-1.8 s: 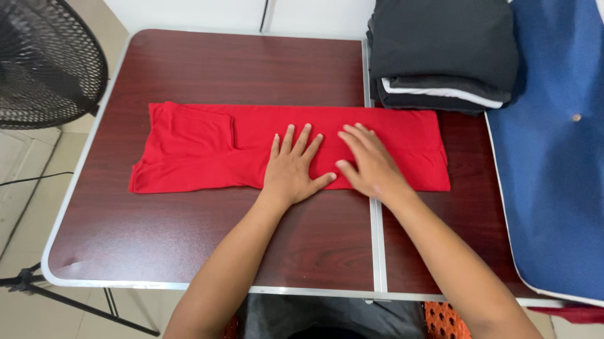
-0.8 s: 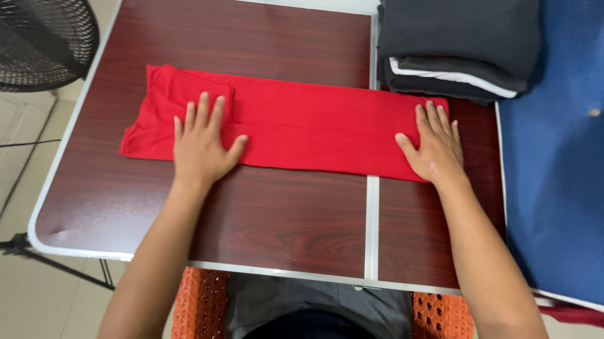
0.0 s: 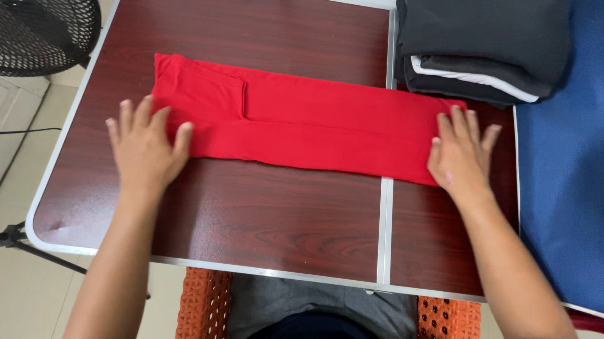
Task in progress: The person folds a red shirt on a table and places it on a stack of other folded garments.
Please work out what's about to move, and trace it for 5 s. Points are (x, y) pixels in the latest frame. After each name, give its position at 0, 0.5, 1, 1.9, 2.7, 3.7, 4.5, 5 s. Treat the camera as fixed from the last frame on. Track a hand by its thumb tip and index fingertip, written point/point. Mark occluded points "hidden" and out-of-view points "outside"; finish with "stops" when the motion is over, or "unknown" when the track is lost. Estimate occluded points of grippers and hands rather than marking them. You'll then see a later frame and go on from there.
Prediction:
red shirt: (308, 123) (308, 123) (308, 123) (313, 126) (295, 126) (300, 133) stops
left hand: (190, 126)/(166, 104) (356, 127)/(339, 88) (354, 139)/(337, 98) (347, 142)/(337, 100) (348, 147)/(336, 102) (349, 148)/(335, 103) (309, 119)/(291, 85) (270, 106)/(230, 83)
right hand: (435, 137)/(443, 113) (352, 129)/(366, 95) (439, 127)/(467, 102) (462, 126)/(473, 124) (459, 130)/(470, 123) (385, 158)/(403, 119) (392, 150)/(413, 117) (389, 149)/(413, 114)

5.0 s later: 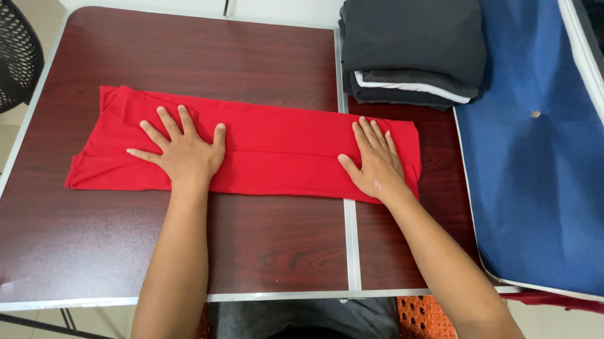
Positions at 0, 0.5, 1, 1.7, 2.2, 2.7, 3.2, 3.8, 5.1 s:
red shirt: (253, 151) (245, 150) (239, 148) (238, 140) (234, 140) (234, 140) (234, 140) (237, 147) (241, 159)
left hand: (221, 127)/(179, 108) (223, 127)/(181, 106) (221, 127)/(182, 97) (151, 118)/(118, 94) (157, 124)/(117, 95) (160, 125)/(121, 96) (173, 129)/(121, 95) (166, 115)/(130, 81) (308, 282)/(314, 258)
right hand: (341, 157)/(359, 123) (368, 153)/(393, 124) (351, 180)/(357, 143) (328, 158)/(331, 130) (147, 97)/(116, 83) (121, 81)/(101, 56) (234, 97)/(224, 76) (334, 170)/(328, 137) (377, 205)/(380, 187)

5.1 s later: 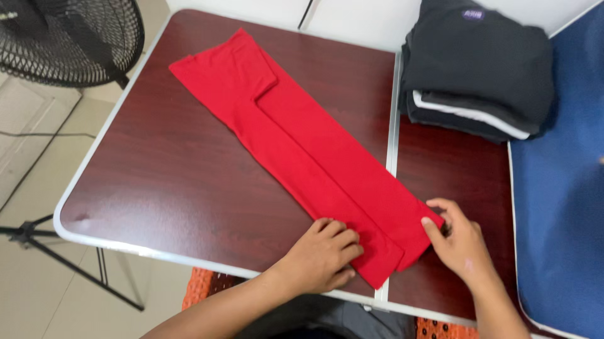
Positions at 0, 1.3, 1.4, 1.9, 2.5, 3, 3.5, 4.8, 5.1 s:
red shirt: (304, 151) (296, 142) (299, 143) (304, 139) (273, 113) stops
left hand: (351, 275)/(361, 253) (367, 274)/(368, 258) (367, 268)/(369, 257) (367, 236)/(365, 225) (258, 119)/(247, 136) (240, 110)/(228, 122) (245, 119)/(226, 106) (302, 174)/(283, 129) (326, 148)/(300, 120)
right hand: (426, 220)/(431, 204) (432, 217)/(420, 206) (432, 215)/(423, 206) (423, 182)/(418, 176) (300, 87)/(297, 87) (286, 82)/(290, 78) (279, 115)/(272, 92) (312, 157)/(320, 124) (304, 151)/(308, 114)

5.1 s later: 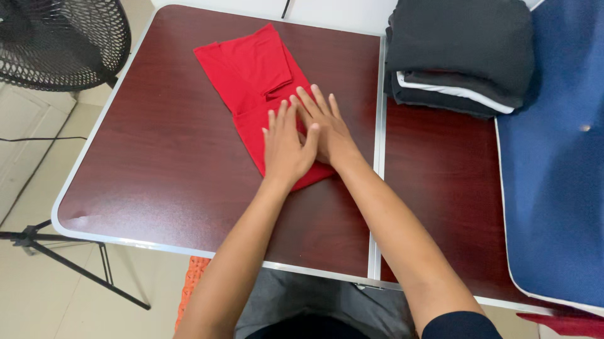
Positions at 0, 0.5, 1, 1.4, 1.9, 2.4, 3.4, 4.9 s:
red shirt: (267, 104) (267, 104) (267, 104) (267, 104) (276, 114) (277, 114) (272, 108) (272, 116)
left hand: (315, 130)/(288, 105) (323, 150)/(287, 115) (313, 168)/(283, 131) (287, 139)/(273, 113) (270, 105)/(262, 89) (271, 102)/(263, 89) (261, 93)/(259, 91) (270, 158)/(251, 123)
right hand: (295, 135)/(296, 98) (297, 127)/(301, 92) (304, 120)/(310, 90) (323, 118)/(326, 92) (299, 94)/(303, 77) (300, 94)/(300, 84) (301, 95)/(300, 77) (328, 145)/(331, 113)

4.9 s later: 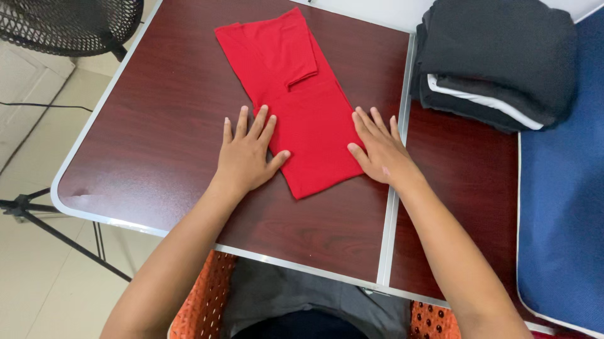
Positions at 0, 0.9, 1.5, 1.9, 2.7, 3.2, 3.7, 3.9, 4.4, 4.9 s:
red shirt: (293, 102) (293, 102) (295, 121) (303, 157) (308, 158) (305, 151) stops
left hand: (290, 152)/(272, 114) (310, 212)/(309, 189) (295, 199)/(291, 191) (291, 215)/(285, 209) (257, 124)/(251, 125) (257, 113)/(249, 112) (265, 122)/(244, 100) (260, 116)/(245, 102) (263, 155)/(250, 157) (328, 122)/(306, 99)
right hand: (351, 144)/(356, 111) (369, 174)/(363, 148) (378, 190)/(372, 174) (387, 202)/(386, 197) (334, 112)/(342, 106) (333, 110)/(342, 98) (335, 109)/(344, 98) (333, 109)/(340, 102) (332, 134)/(346, 105) (289, 132)/(293, 102)

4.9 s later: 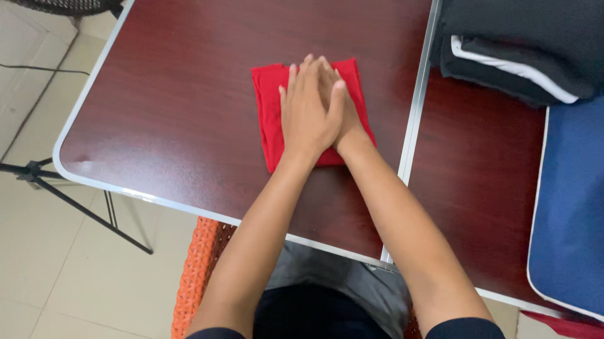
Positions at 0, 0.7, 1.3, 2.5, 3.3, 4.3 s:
red shirt: (313, 115) (313, 115) (313, 115) (302, 102) (304, 100) (301, 91)
left hand: (339, 83)/(315, 57) (284, 87)/(254, 58) (254, 108)/(250, 114) (260, 64)/(249, 60) (259, 69)/(244, 70) (276, 57)/(258, 45)
right hand: (295, 95)/(300, 62) (330, 91)/(346, 56) (334, 91)/(348, 58) (345, 74)/(353, 66) (351, 81)/(358, 86) (335, 71)/(345, 50)

